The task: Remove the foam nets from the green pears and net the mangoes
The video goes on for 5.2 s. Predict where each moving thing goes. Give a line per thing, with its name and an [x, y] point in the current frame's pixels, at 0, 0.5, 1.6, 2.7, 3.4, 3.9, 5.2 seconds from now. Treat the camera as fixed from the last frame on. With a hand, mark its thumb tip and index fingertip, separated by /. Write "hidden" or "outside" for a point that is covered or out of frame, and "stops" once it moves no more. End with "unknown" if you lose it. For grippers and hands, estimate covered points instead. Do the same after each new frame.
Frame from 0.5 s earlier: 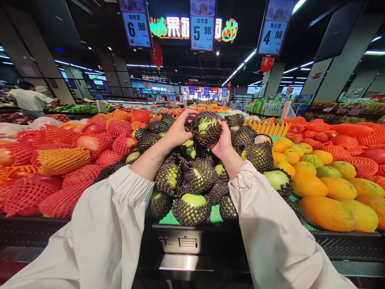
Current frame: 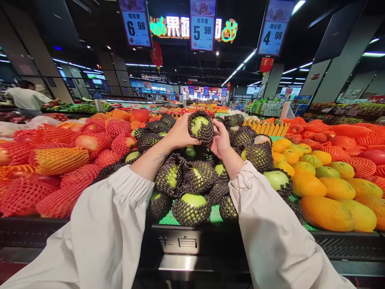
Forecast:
green mango in black foam net: [201, 128] [195, 124] [205, 137] [194, 118] [199, 123] [209, 144] hidden
green mango: hidden hidden hidden [214, 147] [216, 129] [230, 112] [216, 123]
right hand: [210, 120]/[201, 121] [200, 123]/[204, 125] [209, 127]/[209, 130] [218, 156]/[215, 153] [214, 138]/[220, 121] [220, 118]/[243, 105] [207, 129]/[222, 112]

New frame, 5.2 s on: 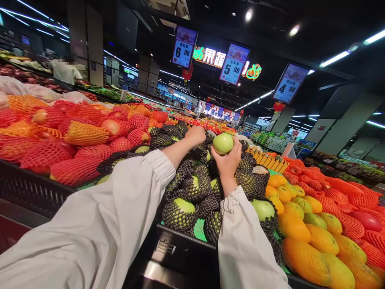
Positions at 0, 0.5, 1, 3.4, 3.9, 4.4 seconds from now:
green mango: [223, 144] [219, 145] [217, 152] [207, 141] [203, 139] [205, 143]
black foam net: hidden hidden [211, 152] [207, 142] [202, 139] [204, 143]
left hand: [203, 140]/[202, 138] [202, 146]/[202, 143] [217, 134]/[220, 130] [210, 124]/[213, 138] [204, 124]/[210, 134] [209, 127]/[214, 138]
right hand: [214, 146]/[231, 136] [210, 149]/[226, 137] [208, 150]/[216, 144] [213, 154]/[217, 141] [201, 148]/[210, 143] [195, 155]/[212, 131]

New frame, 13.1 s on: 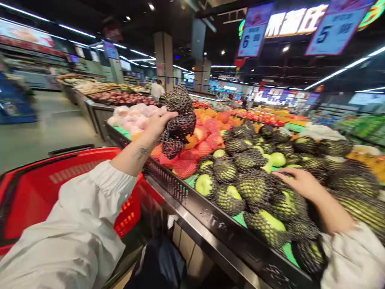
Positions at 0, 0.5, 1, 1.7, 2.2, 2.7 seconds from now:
bunch of black foam nets: hidden [326, 138] [288, 129] [289, 137] [275, 139] [256, 123]
right hand: [273, 174]/[277, 175] [322, 156]/[337, 144] [322, 155]/[341, 132] [289, 144]/[297, 132] [288, 134]/[281, 141] [296, 141]/[283, 141]

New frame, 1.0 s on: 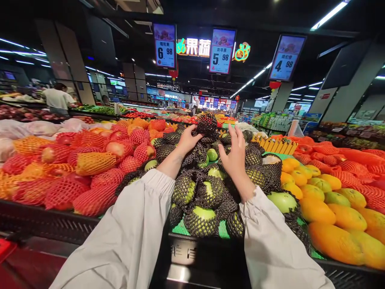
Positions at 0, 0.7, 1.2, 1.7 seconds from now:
bunch of black foam nets: [206, 128] [208, 134] [200, 138] [181, 126]
left hand: [203, 134]/[203, 130] [203, 137]/[203, 132] [194, 135]/[198, 132] [178, 128]/[181, 122]
right hand: [224, 144]/[228, 125] [209, 140]/[211, 129] [205, 132]/[202, 138] [212, 136]/[205, 138]

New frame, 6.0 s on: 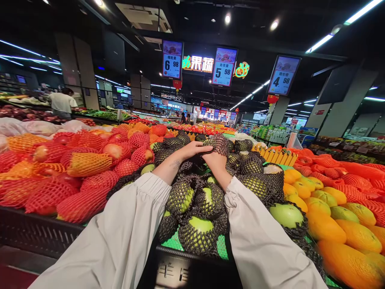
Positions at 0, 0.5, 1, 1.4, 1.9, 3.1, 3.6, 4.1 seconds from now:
bunch of black foam nets: hidden hidden hidden hidden hidden [202, 149] [194, 139] [176, 130]
black foam net: [217, 147] [205, 142] [205, 138] [212, 144] hidden [218, 146] [225, 145] [213, 152]
green mango: [214, 147] [205, 142] [205, 138] [212, 144] hidden [218, 146] [225, 145] [215, 153]
left hand: [213, 149]/[210, 153] [201, 130]/[205, 138] [203, 132]/[205, 134] [207, 136]/[204, 145] [202, 137]/[198, 141] [209, 154]/[206, 147] [193, 142]/[193, 139] [180, 132]/[175, 126]
right hand: [206, 149]/[205, 146] [204, 144]/[206, 136] [198, 147]/[220, 126] [205, 143]/[225, 135] unknown

